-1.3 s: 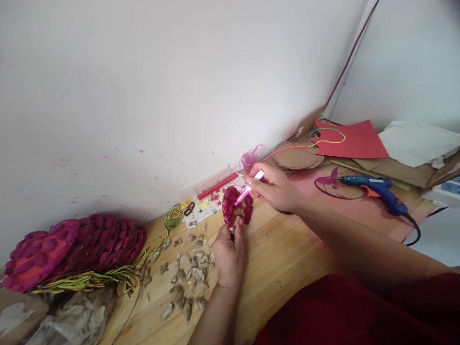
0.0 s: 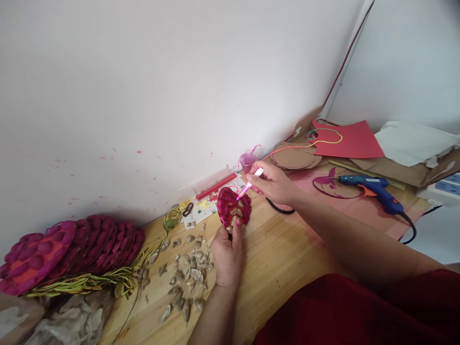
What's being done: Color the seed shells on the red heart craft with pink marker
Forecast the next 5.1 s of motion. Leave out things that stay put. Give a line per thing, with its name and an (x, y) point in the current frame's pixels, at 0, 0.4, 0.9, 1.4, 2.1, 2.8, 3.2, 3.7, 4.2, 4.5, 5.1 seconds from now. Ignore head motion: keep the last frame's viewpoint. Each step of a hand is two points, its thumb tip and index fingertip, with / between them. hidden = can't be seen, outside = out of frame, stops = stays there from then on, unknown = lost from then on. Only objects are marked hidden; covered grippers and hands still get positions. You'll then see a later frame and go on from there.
pink and white marker: (249, 184) (249, 184) (244, 192) (244, 191) (246, 189) (247, 187) (247, 187) (247, 185) (248, 186) (246, 189) (246, 189)
right hand: (246, 175)/(253, 179) (246, 176)/(253, 180) (238, 188)/(247, 191) (241, 184)/(249, 188) (243, 180)/(250, 184) (243, 178)/(250, 182) (242, 178)/(249, 182) (242, 180)/(246, 181) (242, 178)/(246, 183) (242, 185)/(248, 189) (244, 189)/(245, 190)

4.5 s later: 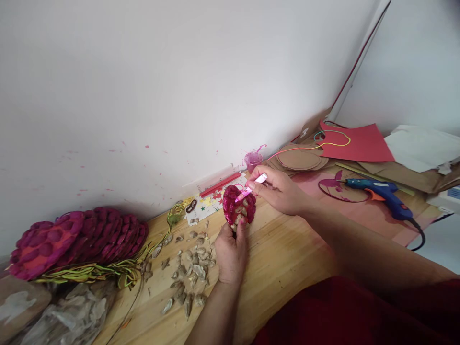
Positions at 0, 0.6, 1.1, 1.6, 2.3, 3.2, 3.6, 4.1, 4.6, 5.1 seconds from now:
red heart craft with seed shells: (239, 205) (239, 205) (238, 206) (238, 206) (238, 206) (232, 204) (232, 203) (228, 202) (227, 203) (240, 206)
pink and white marker: (252, 188) (252, 188) (251, 188) (250, 188) (253, 186) (257, 149) (255, 151) (252, 154) (262, 145) (261, 188)
left hand: (242, 219)/(242, 221) (242, 219)/(244, 223) (241, 219)/(243, 224) (240, 218)/(242, 223) (242, 218)/(243, 221) (237, 215)/(238, 211) (238, 215)/(238, 214) (237, 216)/(234, 209) (231, 214)/(236, 213) (240, 217)/(243, 224)
right hand: (248, 183)/(254, 187) (250, 187)/(250, 188) (249, 186)/(251, 188) (248, 186)/(251, 188) (250, 180)/(255, 185) (254, 154)/(254, 153) (253, 157)/(255, 154) (249, 158)/(252, 157) (258, 137)/(261, 144) (256, 183)/(262, 186)

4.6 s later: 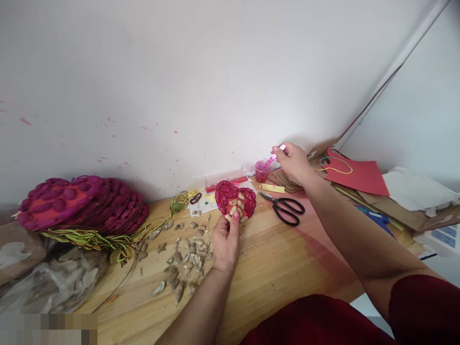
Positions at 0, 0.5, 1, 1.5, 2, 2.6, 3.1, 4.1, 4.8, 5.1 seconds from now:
red heart craft with seed shells: (234, 201) (244, 207) (246, 208) (244, 209) (244, 209) (245, 209) (244, 209) (248, 213) stops
pink and white marker: (275, 156) (270, 193) (269, 197) (266, 198) (266, 199) (271, 194) (267, 196) (269, 198) (267, 202) (268, 203)
left hand: (237, 211)/(240, 213) (244, 216)/(243, 225) (244, 218)/(243, 225) (243, 216)/(243, 219) (243, 216)/(242, 222) (244, 216)/(242, 218) (244, 217)/(243, 221) (243, 217)/(242, 222) (241, 217)/(240, 224) (241, 216)/(241, 219)
right hand: (273, 148)/(273, 155) (267, 187)/(271, 191) (266, 194)/(270, 197) (266, 193)/(267, 196) (264, 196)/(266, 197) (269, 190)/(270, 193) (265, 194)/(268, 196) (266, 194)/(269, 197) (264, 202)/(267, 204) (263, 203)/(264, 205)

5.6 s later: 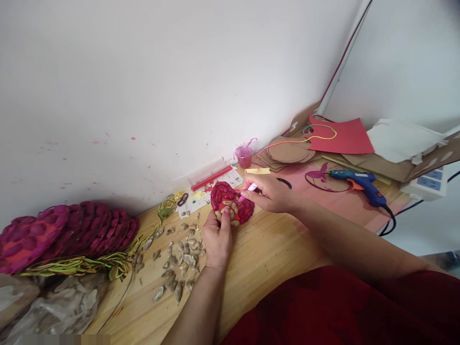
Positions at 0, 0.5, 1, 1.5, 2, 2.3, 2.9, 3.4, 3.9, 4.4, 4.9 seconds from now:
pink and white marker: (248, 191) (248, 190) (248, 190) (248, 189) (248, 188) (250, 188) (255, 139) (245, 146) (246, 146) (256, 142) (253, 184)
right hand: (243, 193)/(245, 194) (243, 192)/(245, 193) (243, 190)/(246, 192) (243, 190)/(247, 191) (244, 188)/(246, 190) (244, 189)/(248, 190) (251, 138)/(253, 141) (240, 149)/(245, 148) (241, 148)/(246, 149) (254, 130)/(254, 141) (250, 181)/(253, 180)

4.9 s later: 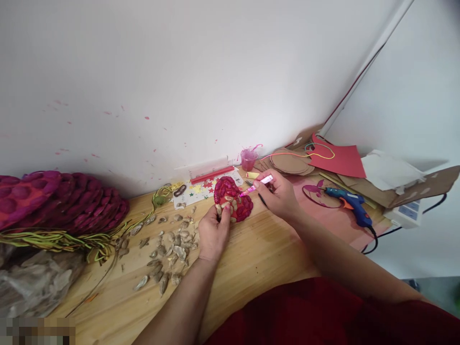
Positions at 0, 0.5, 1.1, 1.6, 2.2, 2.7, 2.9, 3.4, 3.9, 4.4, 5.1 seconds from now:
pink and white marker: (257, 186) (254, 192) (253, 195) (253, 197) (254, 198) (256, 196) (257, 196) (256, 196) (256, 192) stops
right hand: (254, 182)/(257, 182) (251, 192)/(252, 191) (250, 196)/(251, 197) (250, 197)/(251, 199) (248, 200)/(251, 201) (252, 197)/(254, 199) (253, 196)/(255, 198) (252, 197)/(255, 198) (254, 190)/(255, 191) stops

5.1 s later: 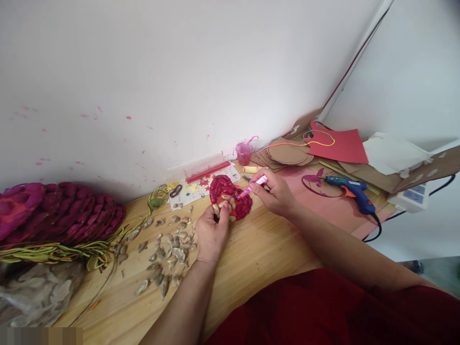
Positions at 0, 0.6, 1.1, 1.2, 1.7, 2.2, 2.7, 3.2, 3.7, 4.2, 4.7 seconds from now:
right hand: (250, 184)/(253, 185) (251, 185)/(254, 187) (252, 185)/(255, 185) (253, 182)/(256, 184) (251, 184)/(254, 186) (254, 181)/(257, 183) (252, 182)/(255, 183) (252, 186)/(254, 188) (246, 197)/(248, 199) (252, 184)/(255, 186) (252, 180)/(255, 183)

